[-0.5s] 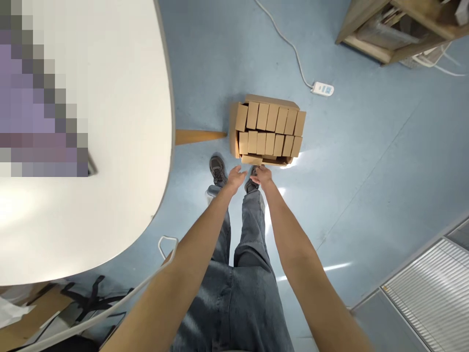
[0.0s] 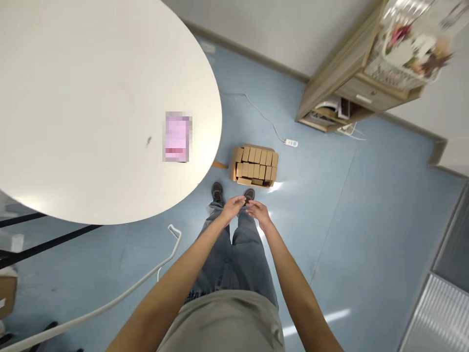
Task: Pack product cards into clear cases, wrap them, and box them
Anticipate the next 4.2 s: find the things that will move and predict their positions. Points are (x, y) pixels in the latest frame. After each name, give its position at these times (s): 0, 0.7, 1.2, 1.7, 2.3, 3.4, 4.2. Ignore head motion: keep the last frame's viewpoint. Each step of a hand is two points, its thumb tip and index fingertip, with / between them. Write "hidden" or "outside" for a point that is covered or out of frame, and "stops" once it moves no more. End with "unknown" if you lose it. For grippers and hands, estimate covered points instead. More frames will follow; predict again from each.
left hand: (248, 200)/(247, 198) (218, 239)/(222, 231) (132, 272)/(136, 271) unknown
right hand: (247, 203)/(248, 202) (212, 228)/(217, 220) (125, 270)/(146, 256) (5, 252)/(39, 237) outside outside outside

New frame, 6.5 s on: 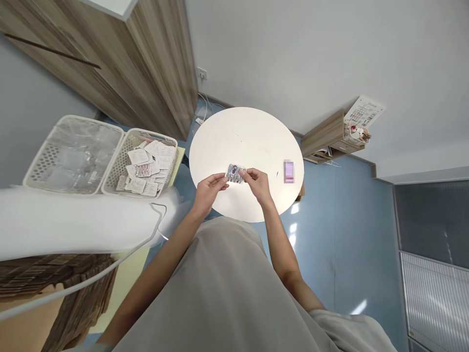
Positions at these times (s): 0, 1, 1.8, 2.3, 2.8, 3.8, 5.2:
product card with dark press-on nails: (235, 174) (231, 178) (232, 179) (231, 176) (232, 176) (236, 180) (227, 180)
left hand: (229, 177)/(227, 175) (227, 181)/(231, 180) (224, 180)/(220, 176) (223, 180)/(222, 177) (227, 180)/(226, 175) (233, 179)/(230, 182) (231, 189)/(222, 177)
right hand: (240, 169)/(242, 177) (238, 174)/(238, 174) (240, 175)/(240, 179) (240, 174)/(238, 177) (241, 177)/(239, 175) (246, 178)/(243, 182) (234, 184)/(233, 187)

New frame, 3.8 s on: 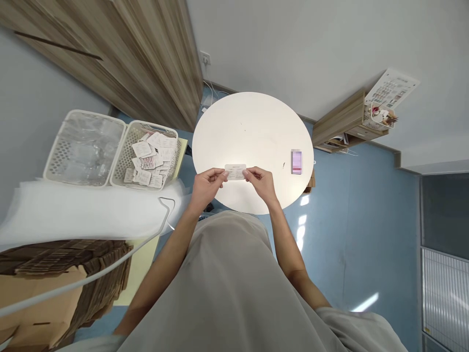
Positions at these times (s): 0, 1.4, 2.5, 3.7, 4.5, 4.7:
product card with dark press-on nails: (235, 172) (228, 171) (217, 183) stops
clear hinged plastic case: hidden hidden hidden hidden (131, 157) (169, 166)
left hand: (229, 172)/(227, 174) (229, 182)/(221, 169) (130, 174)/(129, 168) (111, 128)/(104, 121) (131, 148)/(134, 146) (155, 159)/(164, 156)
right hand: (244, 170)/(242, 174) (232, 176)/(232, 179) (168, 165)/(173, 166) (129, 158)/(138, 158) (162, 160)/(164, 153) (182, 169)/(175, 154)

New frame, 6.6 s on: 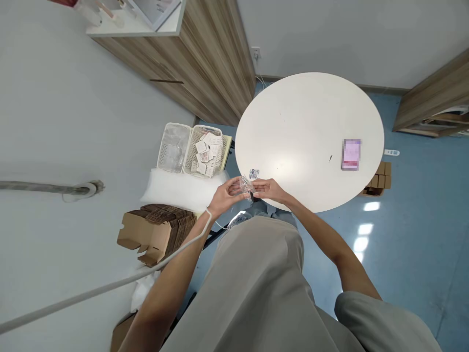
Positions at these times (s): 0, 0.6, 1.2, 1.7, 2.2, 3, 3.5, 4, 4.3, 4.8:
product card with dark press-on nails: (254, 174) (254, 174) (254, 174) (253, 174) (260, 166) (251, 174) (255, 177) (254, 180) (253, 183) (252, 183)
clear hinged plastic case: (245, 185) (255, 185) (229, 184) (207, 186) (222, 179) (248, 166) (255, 168) (255, 171) (254, 175) (248, 178)
left hand: (251, 195)/(245, 178) (253, 197)/(247, 176) (227, 185)/(227, 179) (206, 187)/(210, 182) unknown
right hand: (254, 199)/(247, 186) (259, 175)/(257, 178) (256, 171)/(260, 167) (255, 178)/(258, 170) (265, 168)/(269, 166) (258, 175)/(261, 171) (263, 176)/(265, 171) (268, 162)/(271, 162) (267, 152)/(271, 160) (253, 164)/(259, 165)

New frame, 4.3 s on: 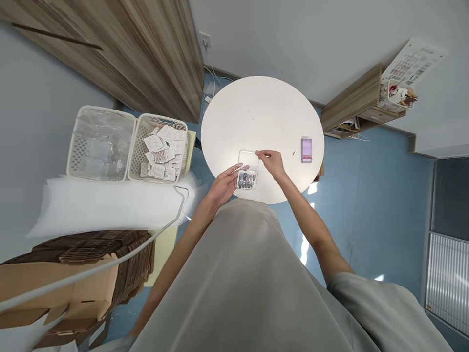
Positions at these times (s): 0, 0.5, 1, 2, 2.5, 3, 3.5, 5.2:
product card with dark press-on nails: (246, 180) (245, 180) (245, 176) (246, 171) (232, 176) stops
clear hinged plastic case: (247, 171) (245, 174) (244, 175) (246, 170) (232, 175) stops
white foam wrapping sheet: hidden hidden hidden hidden hidden (100, 204) (100, 204) (76, 222)
left hand: (240, 171)/(243, 164) (238, 170)/(242, 165) (239, 167)/(243, 162) (240, 175)/(236, 169) (229, 180)/(227, 177) (222, 183)/(222, 178) (171, 206)/(167, 201) (155, 224)/(160, 222)
right hand: (256, 149)/(256, 156) (253, 159)/(253, 160) (250, 185)/(249, 181) (248, 175)/(253, 182) (238, 180)/(238, 183) (234, 181)/(234, 182) (185, 196)/(184, 194) (157, 207)/(169, 200)

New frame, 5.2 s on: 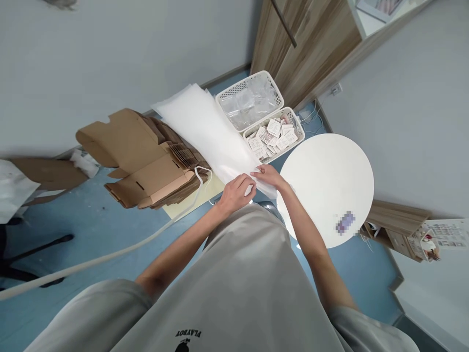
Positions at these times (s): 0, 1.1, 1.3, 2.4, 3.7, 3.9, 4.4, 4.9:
product card with dark press-on nails: (290, 190) (290, 190) (290, 190) (290, 190) (299, 210) (297, 210) (294, 209) (292, 208)
clear hinged plastic case: (290, 190) (290, 190) (290, 190) (290, 190) (299, 210) (297, 210) (293, 208) (292, 208)
white foam wrapping sheet: (213, 137) (331, 209) (323, 203) (318, 195) (328, 196) (331, 193) (329, 187) (326, 192)
left hand: (252, 185)/(255, 186) (314, 210)/(309, 208) (306, 207)/(303, 206) unknown
right hand: (250, 171)/(255, 173) (348, 218)/(342, 220) (329, 213)/(327, 216) (302, 223)/(302, 227) (306, 228)/(302, 228) (305, 227)/(300, 226) (290, 215)/(287, 215) (288, 210)/(286, 211)

